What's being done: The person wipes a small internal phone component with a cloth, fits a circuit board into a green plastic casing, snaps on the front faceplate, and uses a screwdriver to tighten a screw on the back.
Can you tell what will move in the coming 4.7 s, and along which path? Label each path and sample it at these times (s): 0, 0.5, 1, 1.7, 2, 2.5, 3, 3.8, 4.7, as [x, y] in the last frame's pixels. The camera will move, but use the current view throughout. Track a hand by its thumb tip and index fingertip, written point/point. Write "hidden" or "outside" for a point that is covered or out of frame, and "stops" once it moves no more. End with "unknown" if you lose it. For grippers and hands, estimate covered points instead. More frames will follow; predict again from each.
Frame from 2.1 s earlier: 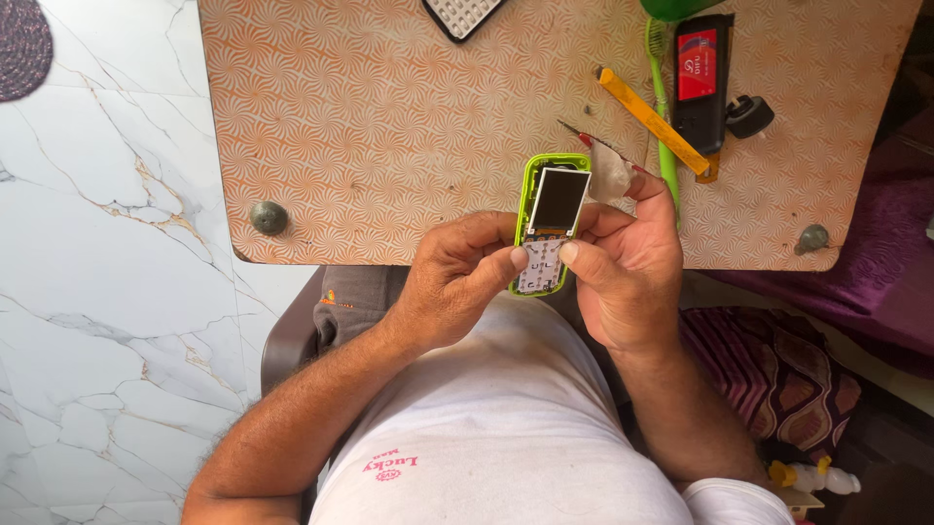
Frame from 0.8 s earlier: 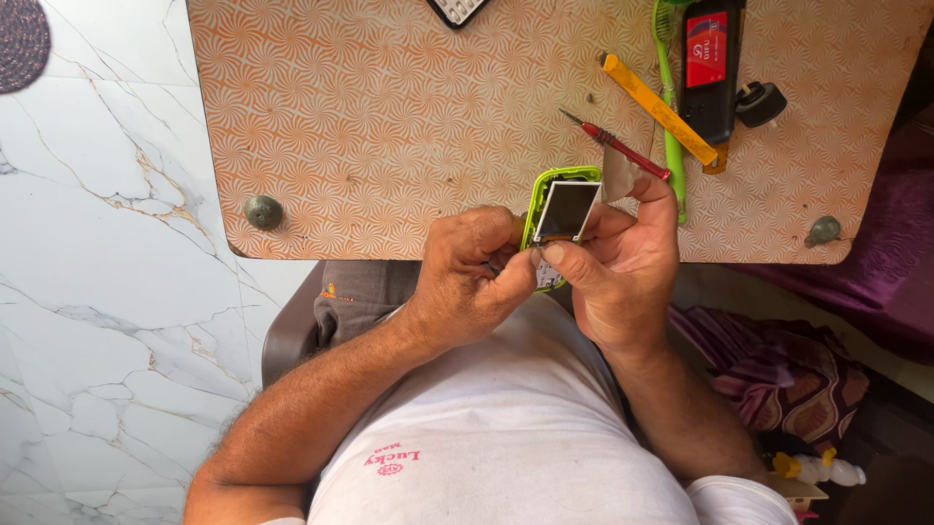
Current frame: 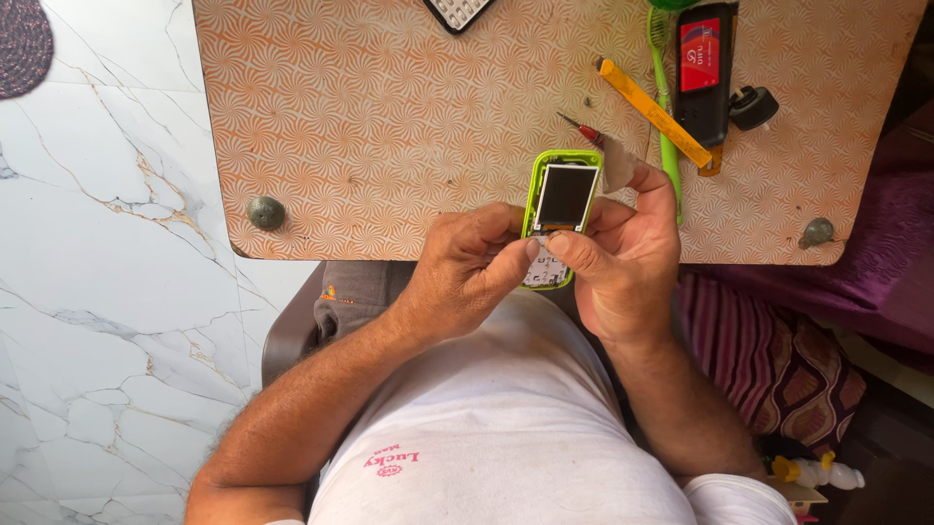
green phone casing with circuit board and screen: [559, 219] [556, 214] [549, 203] [557, 208] [556, 211] [560, 208] [568, 205] [553, 224] [559, 227]
small whitish cloth patch: [617, 165] [617, 160] [613, 125] [616, 127] [620, 134] [627, 132] [630, 112] [621, 115] [627, 109]
left hand: [533, 247]/[540, 236] [536, 253]/[533, 236] [513, 227]/[540, 217] [521, 275]/[540, 227] [526, 265]/[530, 228] [526, 260]/[534, 227] [523, 252]/[557, 222] [529, 245]/[531, 229] [535, 248]/[543, 205]
right hand: [557, 236]/[615, 160] [556, 232]/[619, 157] [557, 240]/[611, 142] [563, 241]/[610, 140] [558, 245]/[616, 151] [555, 249]/[623, 149] [566, 247]/[631, 138] [547, 259]/[625, 140] [557, 244]/[628, 136]

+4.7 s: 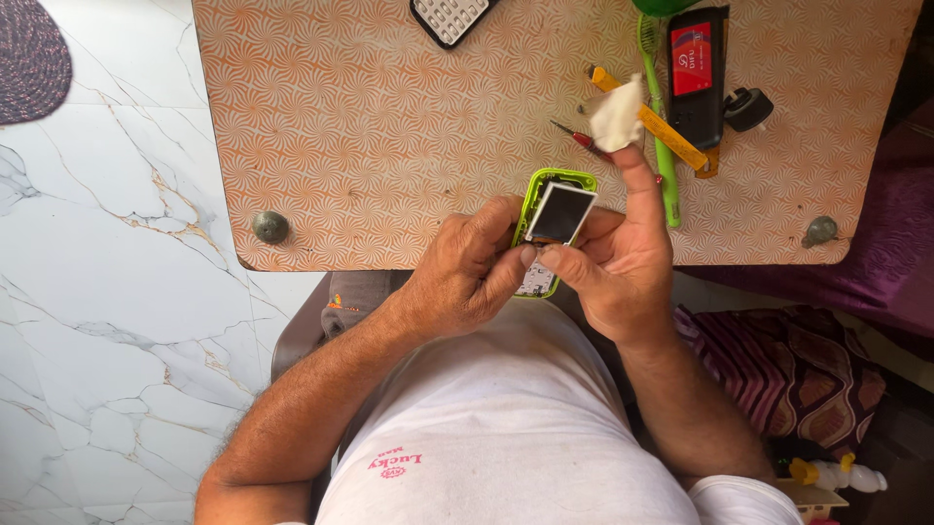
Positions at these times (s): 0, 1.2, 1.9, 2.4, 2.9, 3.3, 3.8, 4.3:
green phone casing with circuit board and screen: [552, 233] [544, 222] [544, 226] [546, 223] [543, 210] [544, 207] [542, 202] [542, 211]
small whitish cloth patch: [616, 115] [593, 131] [662, 155] [662, 133] [655, 187] [652, 196] [590, 248] [584, 243]
left hand: [528, 254]/[535, 212] [529, 240]/[534, 189] [521, 241]/[526, 206] [530, 241]/[530, 198] [526, 224]/[533, 207] [515, 240]/[535, 199] [492, 252]/[537, 192] [525, 229]/[537, 202]
right hand: [550, 250]/[619, 141] [560, 246]/[603, 150] [565, 242]/[683, 177] [558, 236]/[664, 164] [561, 249]/[655, 188] [563, 256]/[650, 192] [568, 262]/[559, 239] [605, 273]/[609, 221]

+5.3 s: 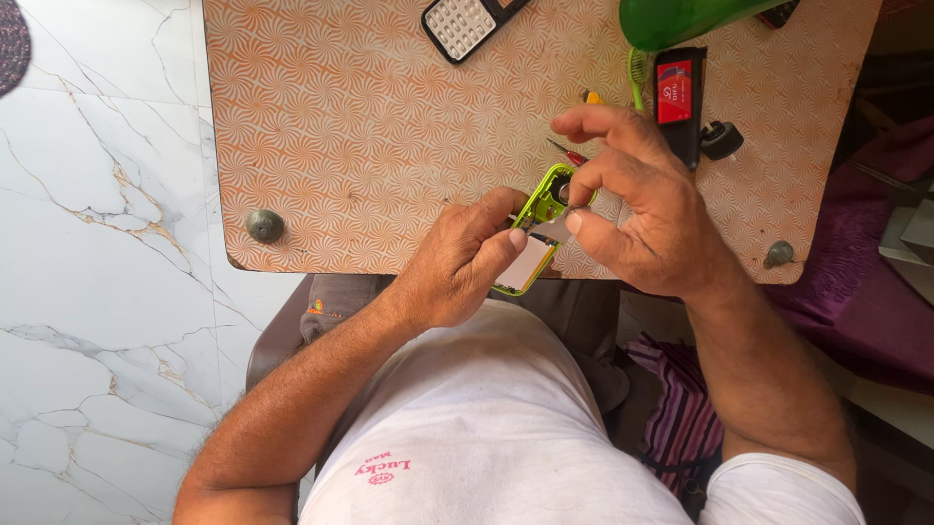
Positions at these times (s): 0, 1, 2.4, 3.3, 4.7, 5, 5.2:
left hand: [521, 235]/[530, 215] [520, 233]/[532, 212] [526, 227]/[524, 221] [522, 227]/[523, 217] [525, 226]/[514, 230] stops
right hand: [576, 216]/[581, 202] [571, 210]/[579, 196] [565, 209]/[575, 195] [569, 213]/[574, 197] [559, 208]/[579, 183] stops

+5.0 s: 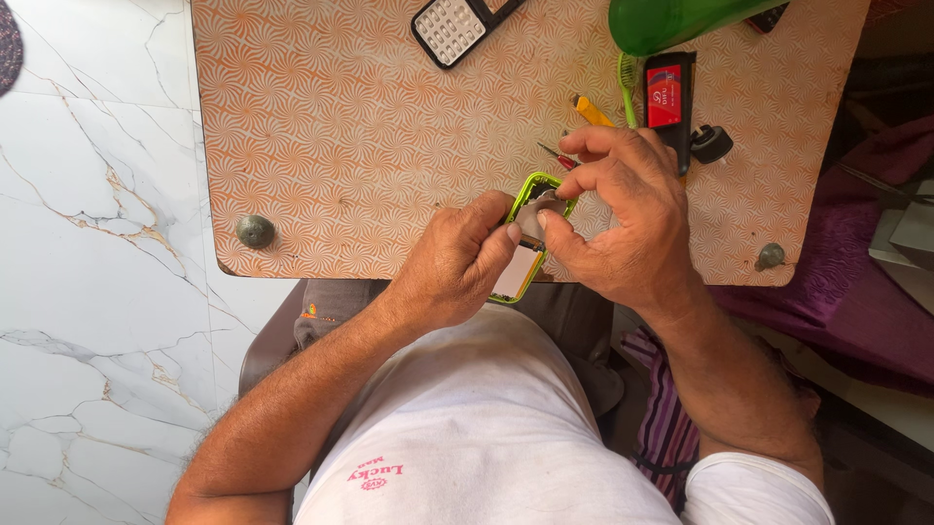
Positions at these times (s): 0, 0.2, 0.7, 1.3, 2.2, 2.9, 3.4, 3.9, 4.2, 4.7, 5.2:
small whitish cloth patch: [533, 217] [534, 218] [535, 220] [536, 226] [547, 237] [539, 227] [537, 228] [536, 227] [536, 227] [537, 221] [537, 212]
right hand: [550, 212]/[570, 187] [550, 213]/[571, 191] [551, 216]/[567, 199] [554, 228]/[572, 212] [566, 240]/[576, 219] [555, 224]/[567, 207] [551, 225]/[564, 208] [549, 223]/[562, 206] [549, 223]/[562, 209] [558, 220]/[582, 178] [529, 237]/[542, 191]

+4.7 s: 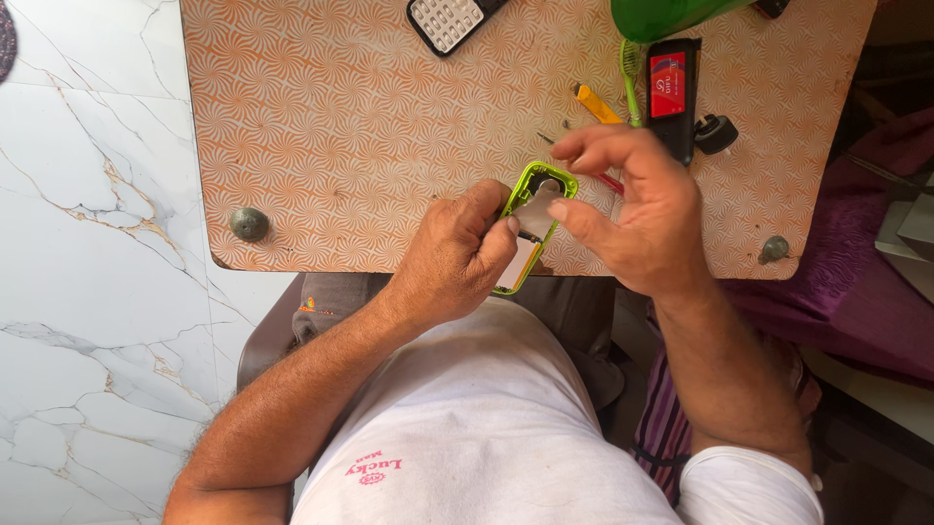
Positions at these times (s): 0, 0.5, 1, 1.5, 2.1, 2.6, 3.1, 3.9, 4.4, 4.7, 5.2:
left hand: [509, 223]/[502, 225] [507, 221]/[504, 221] [508, 223]/[505, 224] [501, 226]/[512, 222] [515, 228]/[498, 227] [523, 233]/[515, 227] [525, 235]/[509, 236] [527, 231]/[504, 237] [527, 226]/[510, 229] stops
right hand: [559, 211]/[584, 167] [529, 228]/[543, 181] [538, 228]/[537, 193] [547, 229]/[539, 192] [546, 226]/[537, 190] [545, 220]/[540, 195] [540, 214]/[552, 169] [532, 206]/[543, 171] [560, 192]/[548, 171] [563, 192]/[550, 171] [558, 199]/[546, 164]

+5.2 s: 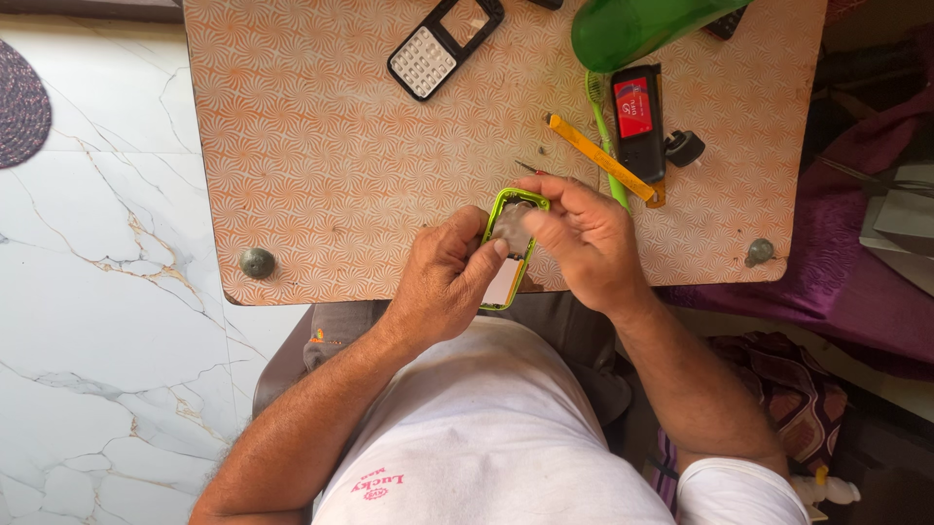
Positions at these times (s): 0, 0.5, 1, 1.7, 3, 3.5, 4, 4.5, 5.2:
left hand: [503, 244]/[490, 250] [505, 250]/[493, 250] [500, 240]/[494, 240] [497, 235]/[483, 242] [496, 236]/[484, 243] [482, 240]/[496, 236] [495, 232]/[492, 241] stops
right hand: [535, 219]/[521, 187] [515, 209]/[515, 189] [510, 224]/[511, 194] [512, 242]/[506, 186] [514, 243]/[505, 196] [528, 241]/[512, 190] [503, 241]/[503, 205] [521, 215]/[512, 203] [517, 215]/[510, 208]

